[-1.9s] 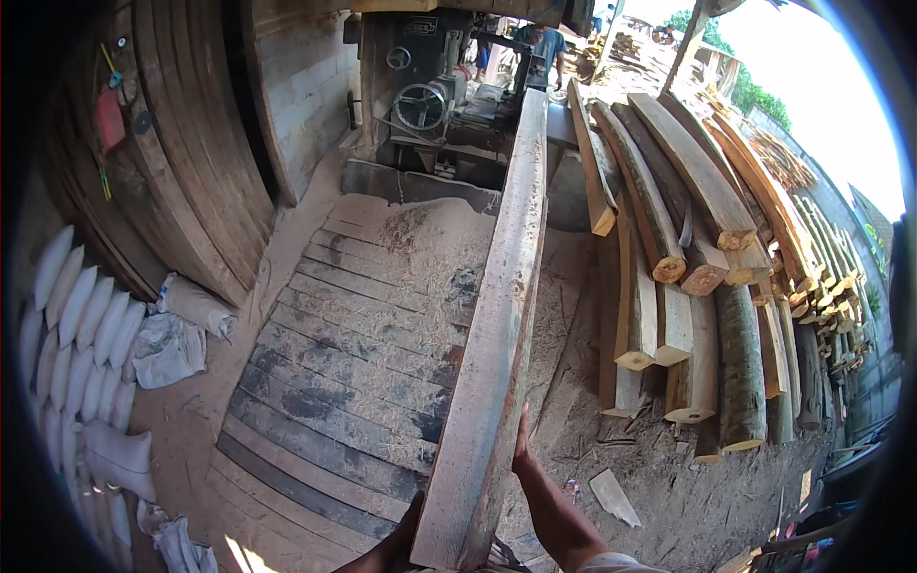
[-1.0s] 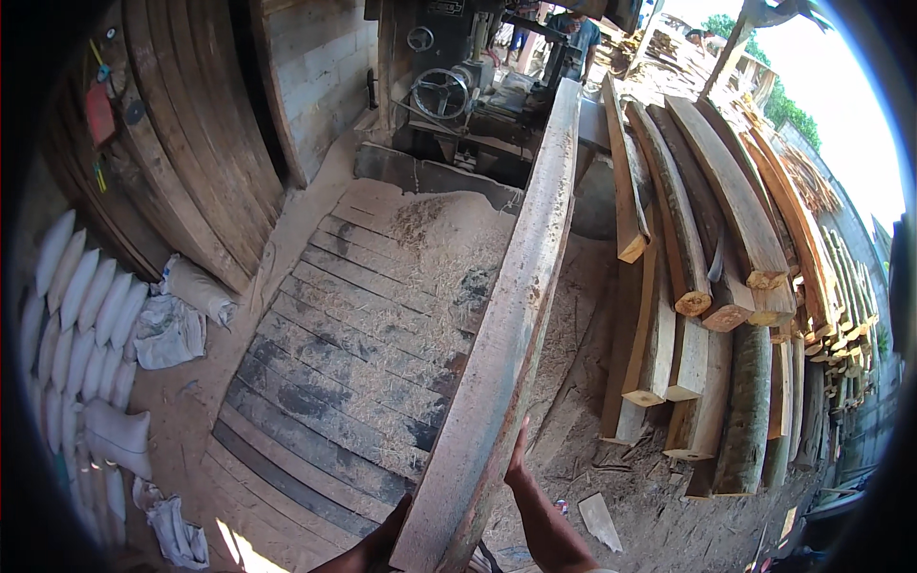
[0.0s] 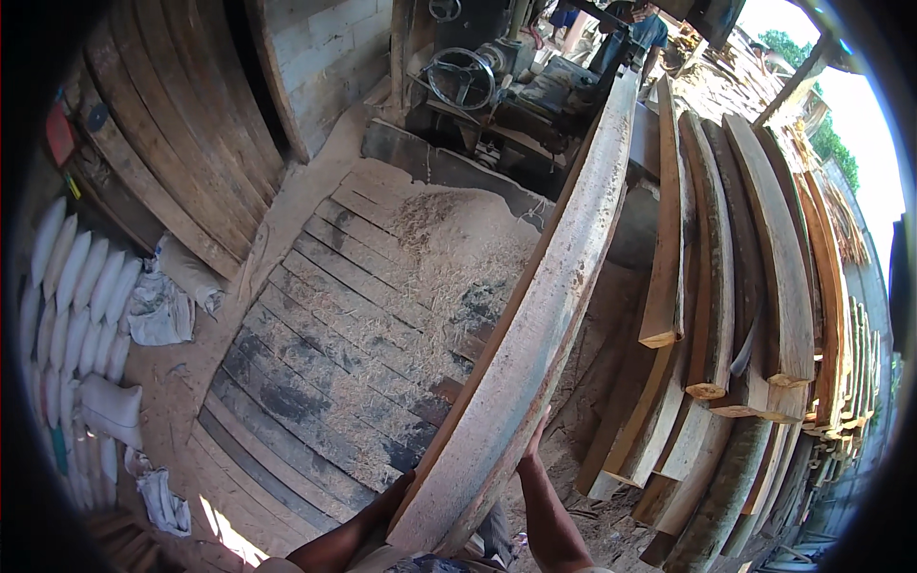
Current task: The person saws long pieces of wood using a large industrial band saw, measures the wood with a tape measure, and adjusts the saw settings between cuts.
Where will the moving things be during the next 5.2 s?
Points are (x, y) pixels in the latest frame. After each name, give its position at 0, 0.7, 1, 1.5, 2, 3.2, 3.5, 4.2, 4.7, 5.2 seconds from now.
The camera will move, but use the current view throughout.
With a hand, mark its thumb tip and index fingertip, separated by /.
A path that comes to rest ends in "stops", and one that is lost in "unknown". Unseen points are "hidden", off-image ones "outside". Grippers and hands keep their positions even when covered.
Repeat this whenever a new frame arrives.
long bark-edged timber: (550, 308) (594, 211) (596, 184) (609, 153) (613, 118) (628, 93) (622, 97) (635, 79) (635, 79) (635, 152)
left hand: (412, 475)/(433, 486) (465, 384)/(478, 399) (489, 341)/(493, 361) (526, 271)/(532, 290) (562, 204)/(562, 218) (575, 139)/(567, 144) (569, 142)/(562, 149) (522, 105)/(510, 116) (600, 135)/(592, 154) (626, 204)/(611, 206)
right hand: (551, 408)/(518, 397) (596, 303)/(564, 303) (610, 260)/(580, 258) (624, 210)/(597, 213) (632, 179)/(612, 185) (642, 136)/(628, 138) (646, 127)/(629, 129) (663, 207)/(638, 206) (635, 223)/(629, 230) (633, 293)/(616, 297)

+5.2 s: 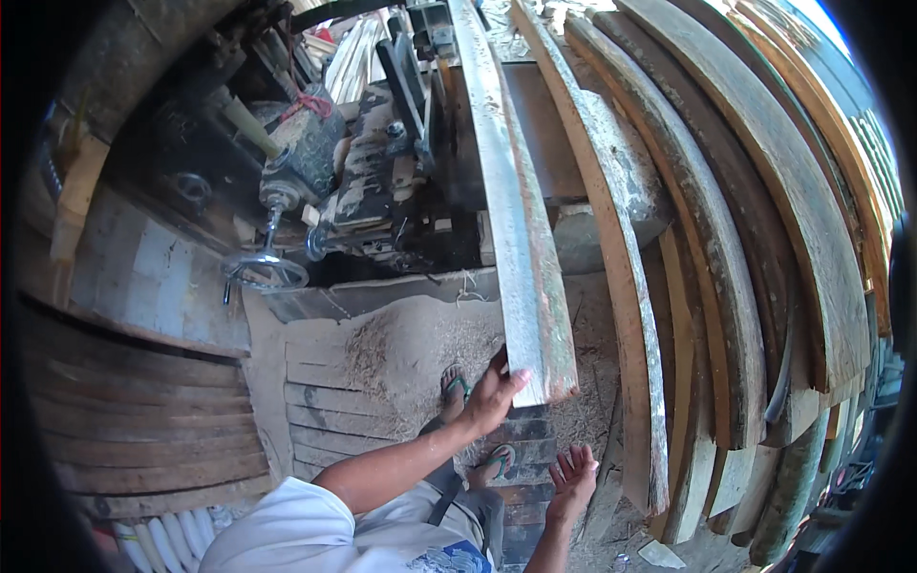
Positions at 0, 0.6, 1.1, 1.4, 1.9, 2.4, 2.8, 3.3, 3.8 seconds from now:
long bark-edged timber: (516, 215) (539, 220) (542, 254) stops
thin sawn plank: hidden (355, 66) (331, 112) (330, 155) (292, 255) (314, 326) (307, 298) (307, 258) (299, 281)
yellow tape measure: hidden hidden hidden (71, 154) (76, 151) (260, 166) (424, 205) (393, 216) (378, 230)
left hand: (532, 374)/(520, 348) (323, 207)/(312, 200) (356, 129)/(326, 128) (368, 214)/(344, 193) (360, 432)/(340, 399) (362, 472)/(330, 436) (327, 277)/(313, 257) (325, 244)/(327, 232) (315, 246)/(318, 242)
right hand: (593, 462)/(581, 448) (634, 498)/(646, 481) (391, 242)/(410, 245) (218, 118)/(279, 101) (84, 134)/(87, 120) unknown

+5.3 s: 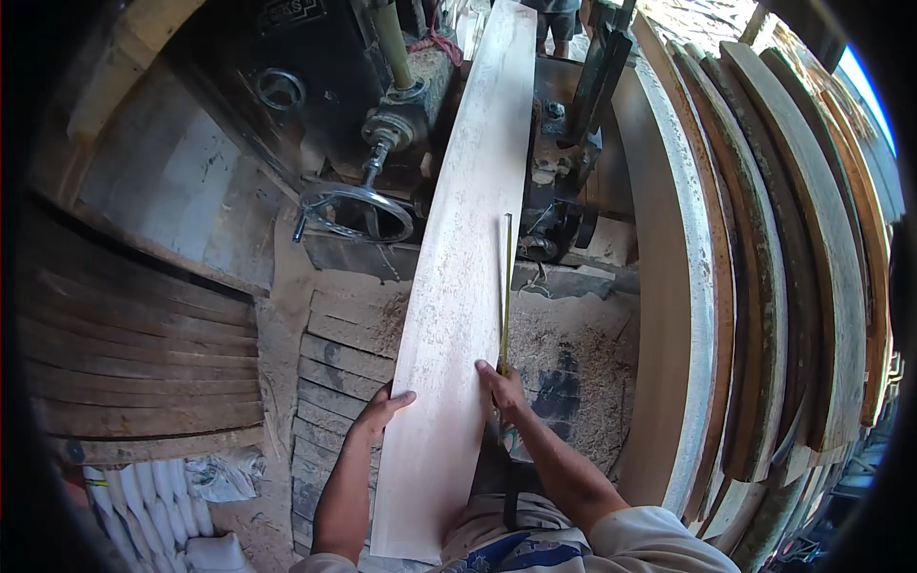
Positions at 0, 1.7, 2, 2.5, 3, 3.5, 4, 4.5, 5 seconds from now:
thin sawn plank: (461, 279) (424, 356) (430, 358) (436, 349) (423, 201) (441, 218) (507, 75) (507, 75) hidden
yellow tape measure: (506, 294) (502, 378) (512, 372) (518, 363) outside hidden hidden hidden hidden
small fence adjustment handwheel: (537, 248) (537, 248) (537, 248) (537, 248) (537, 248) (537, 248) (552, 239) (542, 238) (557, 234)
left hand: (416, 397)/(414, 381) (424, 410)/(398, 355) (430, 411)/(407, 358) (438, 412)/(414, 361) (441, 436)/(415, 394) (443, 229)/(426, 204) (555, 248)/(540, 240) (538, 219)/(517, 216) (555, 259)/(538, 243)
right hand: (482, 361)/(483, 370) (612, 392)/(617, 392) (622, 380)/(629, 380) (629, 362)/(636, 362) outside (151, 45)/(167, 30) (548, 246)/(542, 250) (542, 251)/(528, 253) (629, 349)/(666, 323)

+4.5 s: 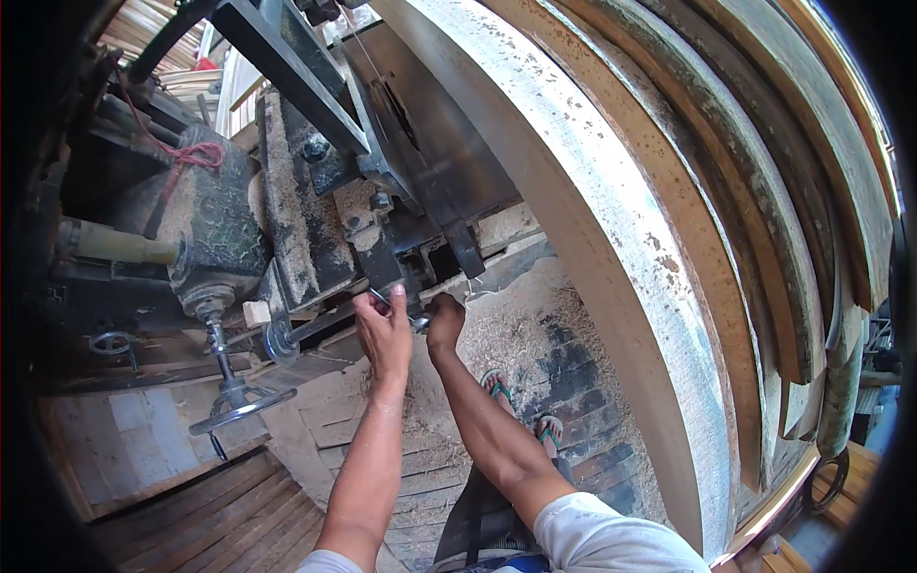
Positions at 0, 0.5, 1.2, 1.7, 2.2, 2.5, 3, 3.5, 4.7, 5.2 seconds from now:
long bark-edged timber: (623, 251) (623, 251) (640, 506) (634, 550) outside outside outside outside (600, 500) (587, 443)
left hand: (399, 289)/(378, 299) (449, 330)/(417, 322) (602, 525)/(621, 504) unknown
right hand: (440, 295)/(429, 305) (590, 442)/(632, 391) (626, 531)/(671, 476) (663, 538)/(633, 530) outside outside outside outside (638, 496)/(607, 487) (617, 411)/(583, 403)

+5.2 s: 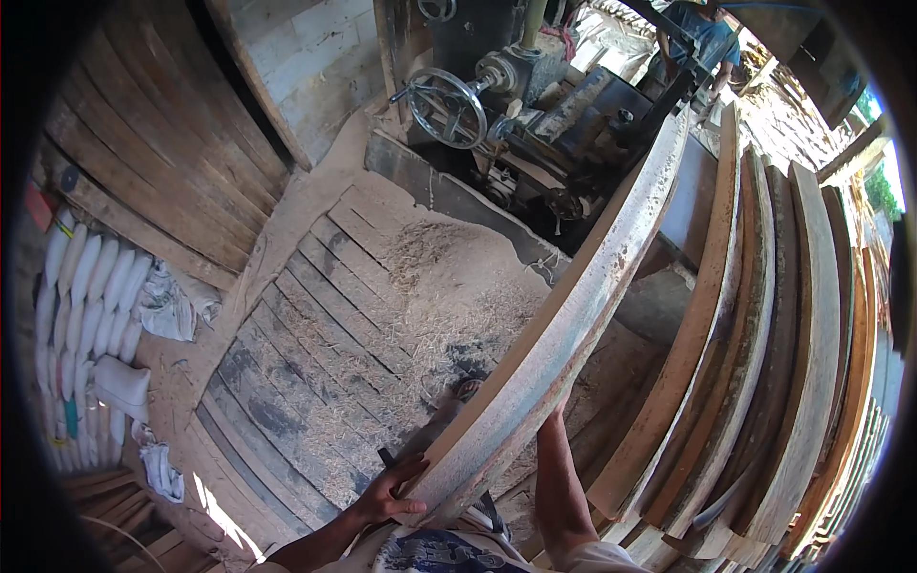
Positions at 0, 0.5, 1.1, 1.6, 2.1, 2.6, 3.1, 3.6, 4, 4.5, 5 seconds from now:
long bark-edged timber: (585, 318) (615, 258) (632, 215) (654, 180) (657, 177) (658, 152) (658, 152) (658, 152) (618, 237) (533, 351) (465, 455)
left hand: (425, 508)/(424, 464) (507, 417)/(498, 380) (569, 315)/(561, 291) (626, 214)/(603, 208) (604, 245)/(590, 255) (589, 253)/(573, 265) (511, 282)/(498, 294) (598, 252)/(575, 234) (604, 339)/(597, 292) (412, 488)/(437, 498) (339, 556)/(359, 562)
right hand: (573, 370)/(553, 352) (622, 292)/(600, 279) (630, 304)/(620, 289) (672, 229)/(649, 222) (699, 197)/(671, 192) (699, 244)/(675, 236) (672, 332)/(649, 316) (636, 371)/(620, 362) (611, 391)/(599, 379) (491, 483)/(469, 458) (423, 550)/(418, 521)

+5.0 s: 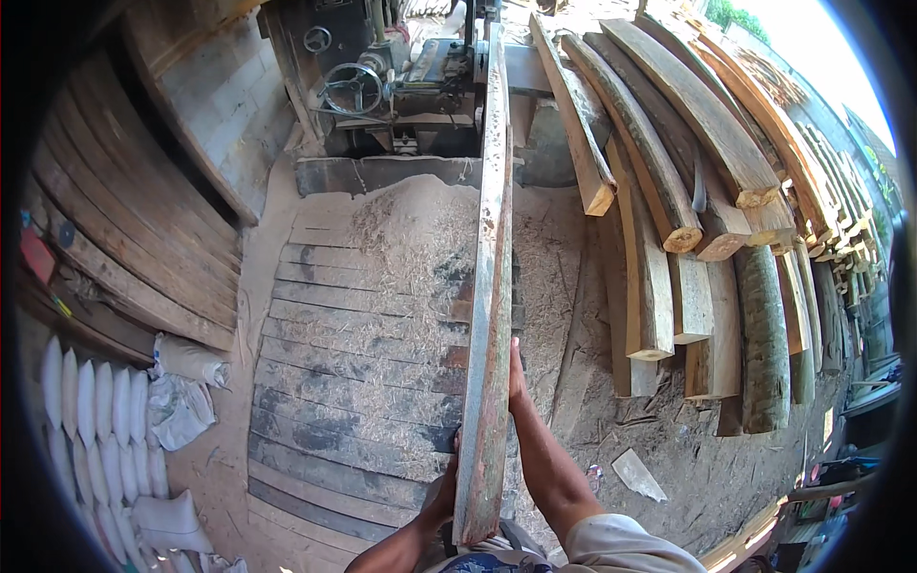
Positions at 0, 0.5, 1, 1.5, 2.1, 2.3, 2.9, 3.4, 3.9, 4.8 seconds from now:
long bark-edged timber: (491, 286) (472, 360) (468, 336) (470, 331) (477, 313) (477, 277) (488, 227) (492, 169) (497, 145) (491, 113)
left hand: (454, 457)/(479, 458) (425, 544)/(456, 540) (419, 535)/(447, 530) (423, 526)/(450, 523) (425, 502)/(456, 502) (428, 466)/(457, 468) (433, 389)/(443, 387) (481, 277)/(448, 257) (486, 177)/(460, 170) (479, 105)/(467, 105)
right hand: (514, 343)/(492, 334) (495, 449)/(463, 436) (484, 428)/(458, 417) (485, 417)/(464, 406) (490, 386)/(463, 382) (492, 347)/(465, 348) (502, 266)/(479, 273) (505, 192)/(484, 204) (505, 138)/(488, 151) (499, 99)/(494, 105)

